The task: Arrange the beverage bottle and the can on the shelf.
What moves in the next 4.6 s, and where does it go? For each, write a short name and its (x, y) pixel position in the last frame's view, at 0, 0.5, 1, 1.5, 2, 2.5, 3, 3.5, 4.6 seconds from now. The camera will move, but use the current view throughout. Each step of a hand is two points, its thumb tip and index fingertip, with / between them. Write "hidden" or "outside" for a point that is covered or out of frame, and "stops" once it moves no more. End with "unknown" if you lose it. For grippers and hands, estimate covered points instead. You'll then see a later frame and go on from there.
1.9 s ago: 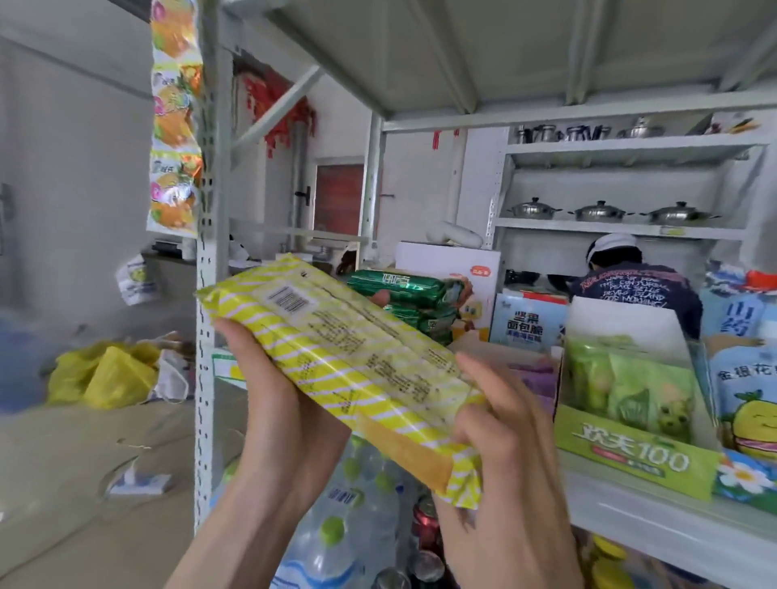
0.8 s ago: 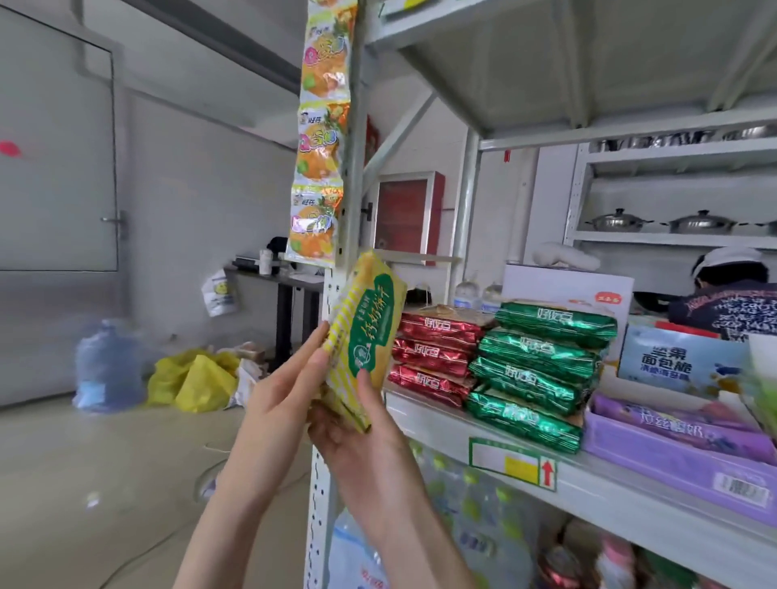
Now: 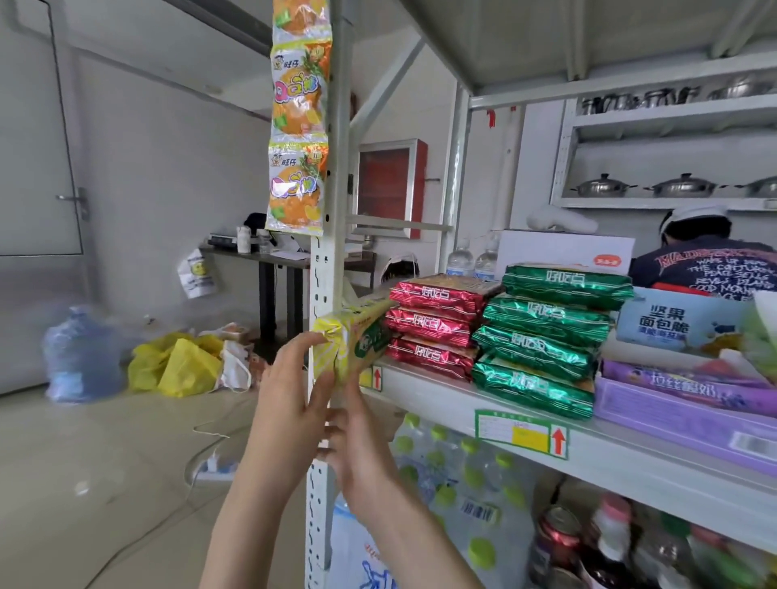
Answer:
left hand: (327, 369)/(327, 340) (365, 376)/(352, 326) (451, 513)/(422, 469) (429, 480)/(416, 455) (399, 494)/(397, 477) (370, 501)/(369, 467) (366, 505)/(367, 479) (452, 516)/(465, 500) outside
right hand: (345, 370)/(303, 390) (490, 493)/(473, 521) outside/(512, 534) outside/(495, 540) outside/(492, 542) outside/(495, 546) outside/(496, 548) outside/(560, 549) outside

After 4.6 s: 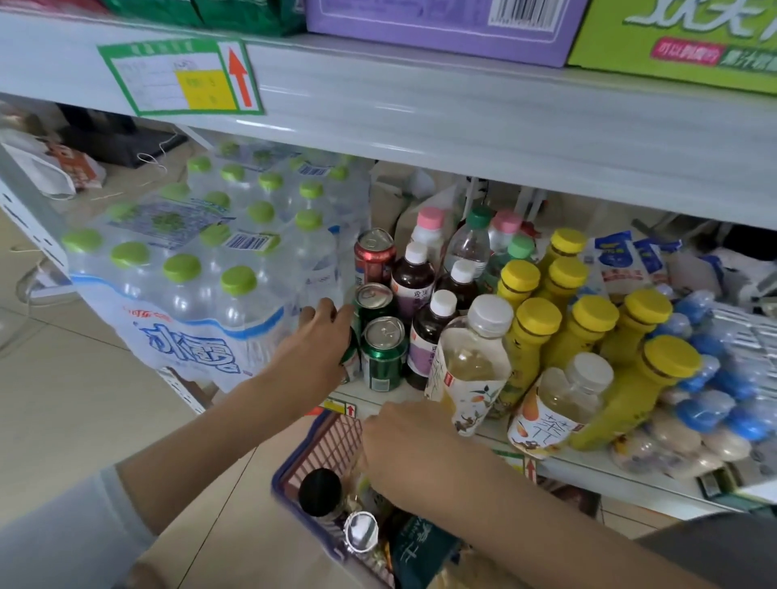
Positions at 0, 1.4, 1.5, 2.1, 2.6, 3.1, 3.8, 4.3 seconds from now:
left hand: (336, 367)/(349, 303) (360, 371)/(368, 352) (361, 365)/(368, 352) (397, 329)/(387, 311) (393, 331)/(382, 318) (397, 282)/(386, 236) (386, 294)/(373, 241) (379, 311)/(365, 264)
right hand: (376, 440)/(375, 434) (370, 458)/(374, 445) (370, 456)/(375, 444) (353, 443)/(354, 430) (360, 443)/(361, 433) (338, 443)/(343, 433) (361, 451)/(363, 435) (357, 444)/(361, 427)

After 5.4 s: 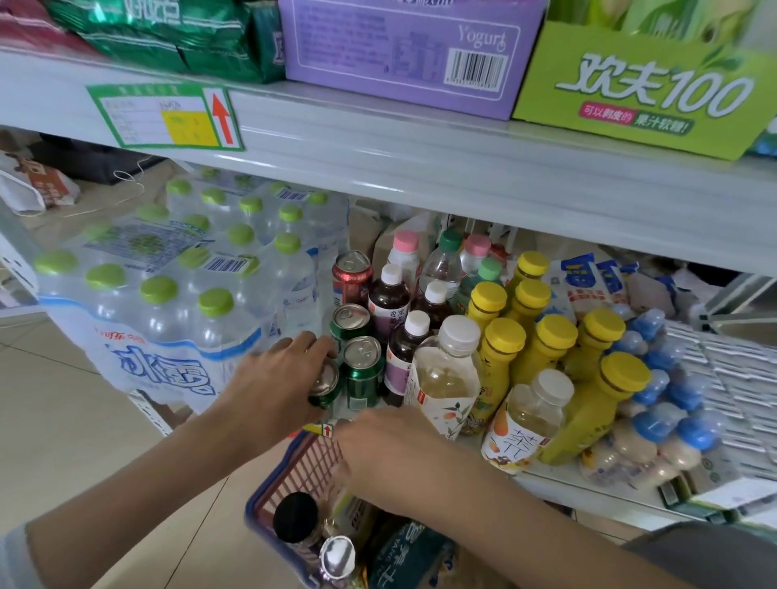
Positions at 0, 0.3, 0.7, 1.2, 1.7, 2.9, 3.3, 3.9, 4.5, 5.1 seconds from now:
green Tsingtao beer can: (323, 385) (304, 384) (257, 306) (286, 318) (298, 363) (235, 380) (226, 413) (250, 395) (268, 403) (278, 385)
left hand: (335, 407)/(337, 342) (357, 387)/(333, 309) (337, 353)/(314, 283) (313, 299)/(333, 302) (320, 311)/(336, 360) (293, 324)/(306, 376) (299, 345)/(328, 383) (282, 356)/(319, 383) (285, 366)/(315, 394) (287, 341)/(321, 383)
right hand: (346, 451)/(350, 446) (323, 410)/(348, 352) (297, 387)/(330, 314) (318, 341)/(337, 313) (345, 344)/(339, 352) (325, 364)/(316, 370) (300, 368)/(267, 362) (297, 363)/(294, 350) (285, 403)/(297, 367) (302, 351)/(328, 330)

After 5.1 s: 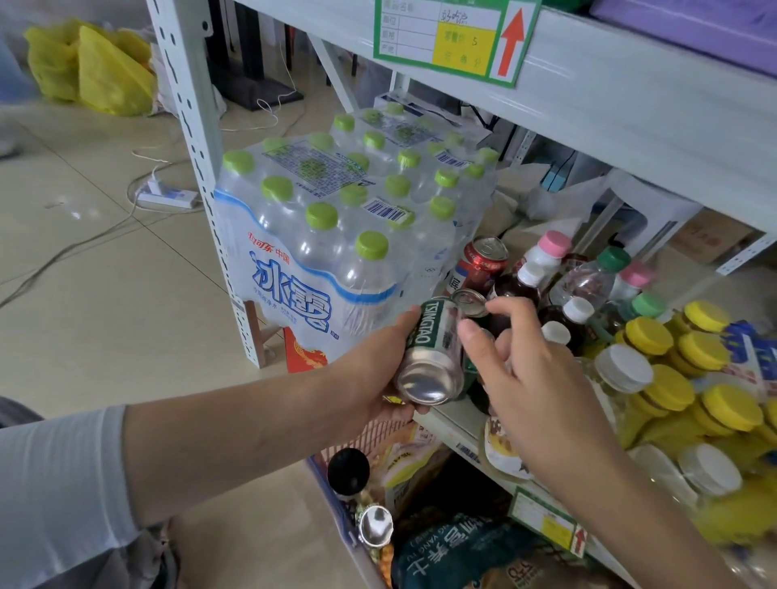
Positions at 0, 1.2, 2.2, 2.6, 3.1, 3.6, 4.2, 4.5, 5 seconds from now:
green Tsingtao beer can: (433, 351) (437, 344) (427, 335) stops
green Tsingtao beer can: hidden (458, 373) (444, 368) (448, 356) (468, 358) (463, 357) (467, 327) (483, 330) (495, 354)
left hand: (423, 307)/(445, 361) (428, 369)/(424, 311) (420, 340)/(427, 344) (440, 293)/(440, 349) (450, 303)/(484, 399) (450, 306)/(485, 397) (487, 379)/(454, 337) (481, 377)/(452, 294) (476, 379)/(464, 311)
right hand: (469, 325)/(480, 311) (476, 358)/(476, 337) (436, 381)/(460, 344) (452, 304)/(476, 309) (496, 271)/(490, 323) (493, 270)/(478, 312) (456, 300)/(470, 262) (488, 341)/(479, 276) (478, 373)/(480, 309)

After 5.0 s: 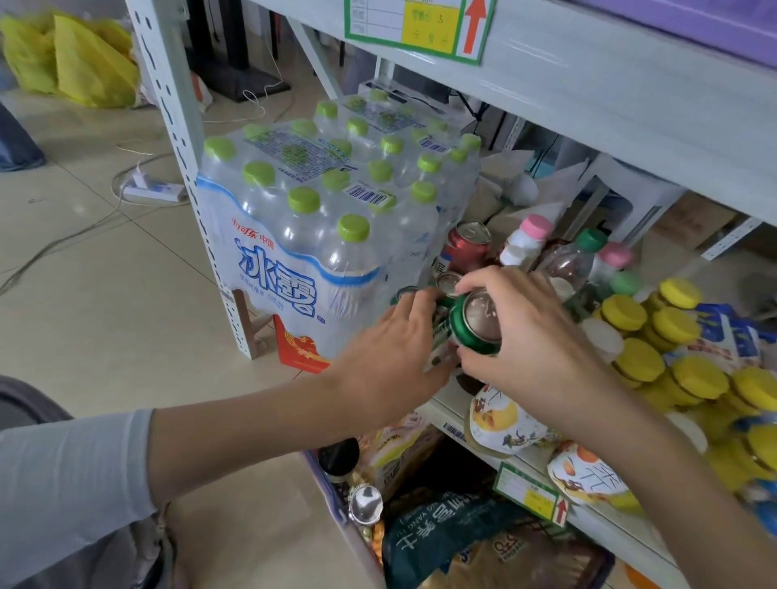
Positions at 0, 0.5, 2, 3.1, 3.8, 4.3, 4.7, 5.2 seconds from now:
green Tsingtao beer can: (467, 324) (446, 334) (434, 343) stops
green Tsingtao beer can: (448, 284) (448, 284) (444, 284) (450, 309) (473, 298) (462, 270) (450, 285) (444, 291)
left hand: (458, 356)/(446, 291) (437, 386)/(432, 371) (436, 393)/(443, 364) (403, 275)/(431, 335) (437, 292)/(453, 256) (415, 338)/(439, 307) (413, 373)/(454, 317) (413, 374)/(452, 316)
right hand: (458, 350)/(460, 288) (450, 344)/(452, 301) (450, 297)/(453, 267) (494, 273)/(494, 279) (479, 332)/(496, 263) (473, 300)/(468, 249) (452, 299)/(450, 258) (456, 283)/(452, 283)

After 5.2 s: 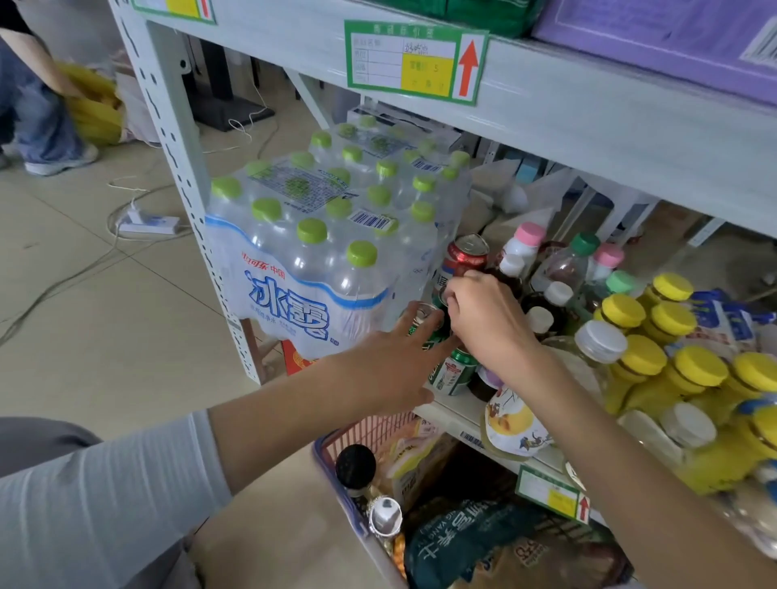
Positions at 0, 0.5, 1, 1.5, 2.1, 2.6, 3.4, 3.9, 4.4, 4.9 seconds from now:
tall red, white and blue can: (463, 261) (446, 263) (495, 228) (506, 316) (507, 308) (507, 316) (483, 242) (446, 265) (452, 260) (452, 260)
left hand: (429, 388)/(460, 327) (436, 380)/(459, 329) (443, 291)/(447, 309) (429, 304)/(456, 356) (432, 299)/(456, 353) (469, 382)/(457, 292) (461, 321)/(473, 304) (442, 346)/(453, 327) (460, 355)/(463, 328) (503, 324)/(513, 305)
right hand: (461, 296)/(457, 295) (463, 265)/(460, 231) (488, 249)/(537, 192) (547, 265)/(563, 263) (554, 238)/(563, 241) (553, 250)/(566, 236) (479, 259)/(510, 212) (441, 263)/(451, 242) (568, 266)/(553, 264) (535, 306)/(544, 305)

